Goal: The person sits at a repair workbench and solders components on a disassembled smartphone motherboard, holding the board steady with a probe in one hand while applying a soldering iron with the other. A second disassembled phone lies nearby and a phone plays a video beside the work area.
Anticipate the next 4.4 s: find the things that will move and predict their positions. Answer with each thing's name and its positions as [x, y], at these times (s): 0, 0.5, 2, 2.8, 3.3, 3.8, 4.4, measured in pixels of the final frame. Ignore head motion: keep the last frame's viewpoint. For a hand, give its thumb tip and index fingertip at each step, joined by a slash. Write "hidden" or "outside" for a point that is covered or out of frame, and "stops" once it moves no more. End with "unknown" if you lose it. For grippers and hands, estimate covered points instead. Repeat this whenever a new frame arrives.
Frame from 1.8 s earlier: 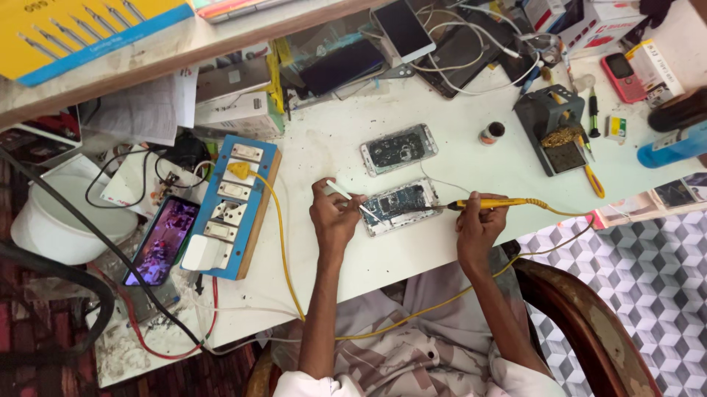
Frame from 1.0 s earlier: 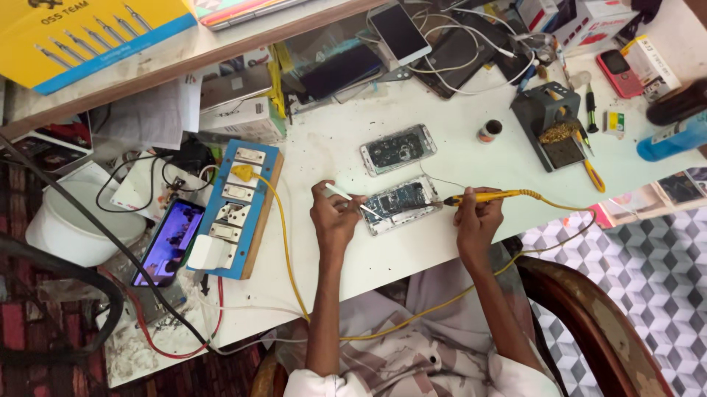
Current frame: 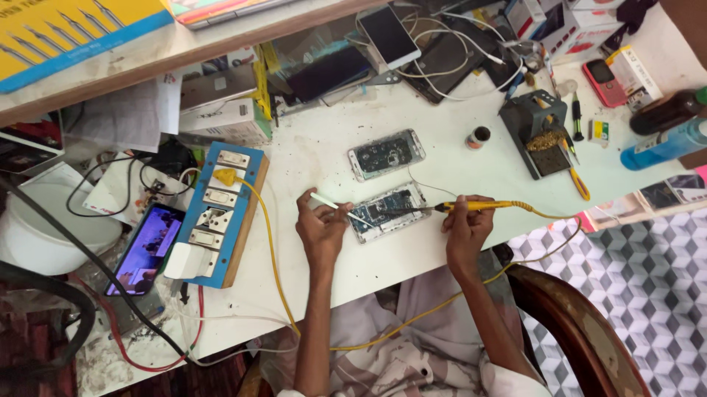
pale green probe tool: [338, 208] [337, 226] [345, 195] stops
left hand: [349, 206]/[316, 189] [340, 221]/[322, 216] [351, 189]/[340, 185] [330, 178]/[345, 178] [357, 190]/[347, 187] stops

